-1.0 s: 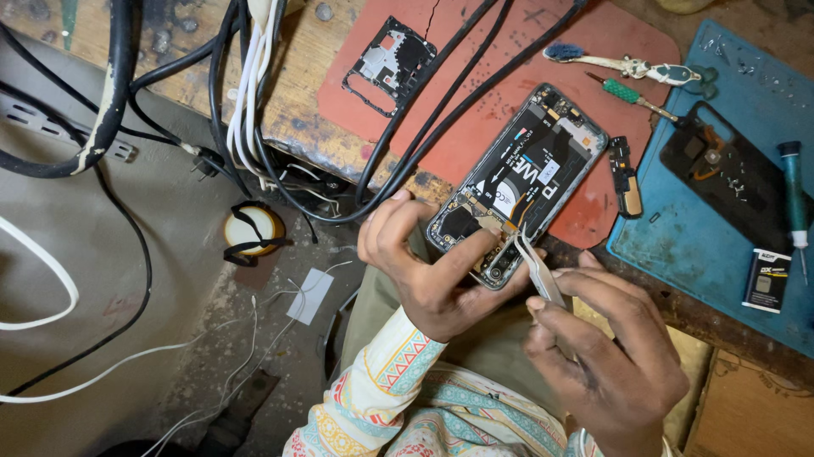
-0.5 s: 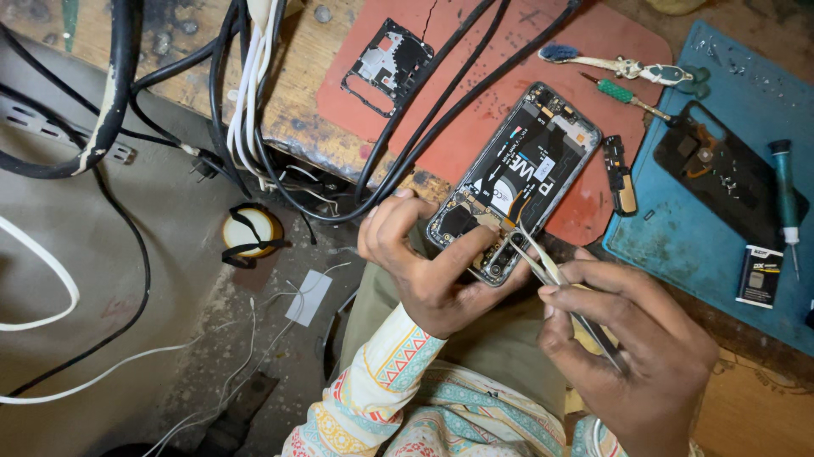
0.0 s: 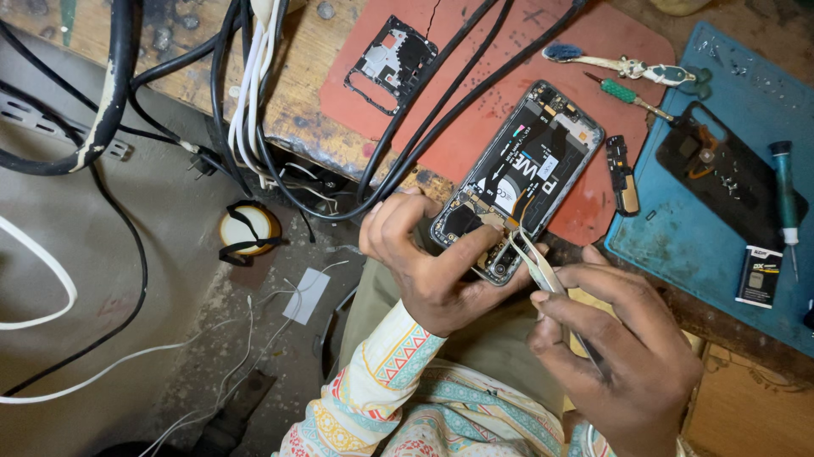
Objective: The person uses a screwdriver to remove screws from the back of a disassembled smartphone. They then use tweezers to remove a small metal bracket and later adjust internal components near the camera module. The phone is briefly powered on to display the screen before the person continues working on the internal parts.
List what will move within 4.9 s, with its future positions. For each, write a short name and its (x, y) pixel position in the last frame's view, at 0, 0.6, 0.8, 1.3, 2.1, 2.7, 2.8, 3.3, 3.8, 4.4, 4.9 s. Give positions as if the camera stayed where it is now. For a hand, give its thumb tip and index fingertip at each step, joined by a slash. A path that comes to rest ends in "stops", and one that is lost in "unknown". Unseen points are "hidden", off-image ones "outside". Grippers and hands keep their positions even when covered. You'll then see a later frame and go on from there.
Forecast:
metal tweezers: (557, 292) (558, 293) (567, 290) (570, 284) (558, 289) (560, 286) (559, 286) (569, 287) (562, 286) (571, 285) (574, 293)
right hand: (539, 314)/(549, 297) (545, 313)/(552, 296) (555, 312)/(564, 290) (558, 312)/(570, 287) (544, 299)/(548, 272) (548, 298)/(559, 274) (547, 301)/(554, 277) (557, 292)/(566, 269) (552, 296)/(559, 271) (559, 289)/(570, 266) (565, 304)/(576, 281)

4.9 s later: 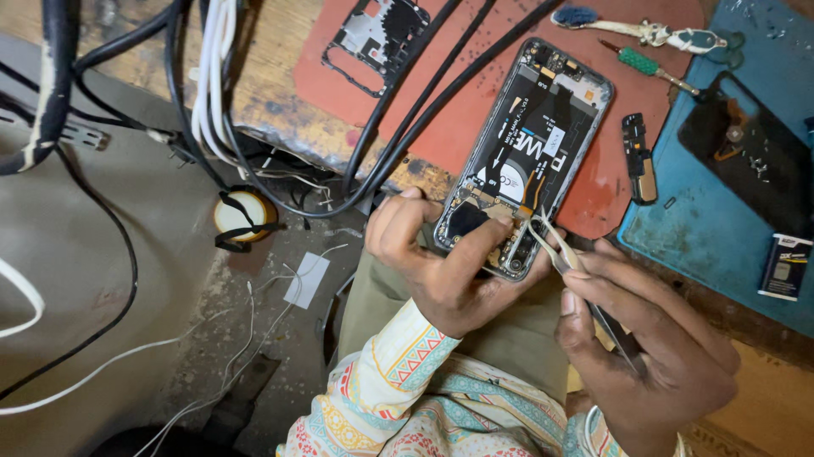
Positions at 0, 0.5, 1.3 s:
metal tweezers: (582, 284) (572, 300) (610, 294)
left hand: (552, 247)/(499, 227) (540, 259)/(489, 234) (546, 259)/(490, 233)
right hand: (572, 296)/(585, 272) (553, 320)/(565, 288) (589, 317)/(615, 291)

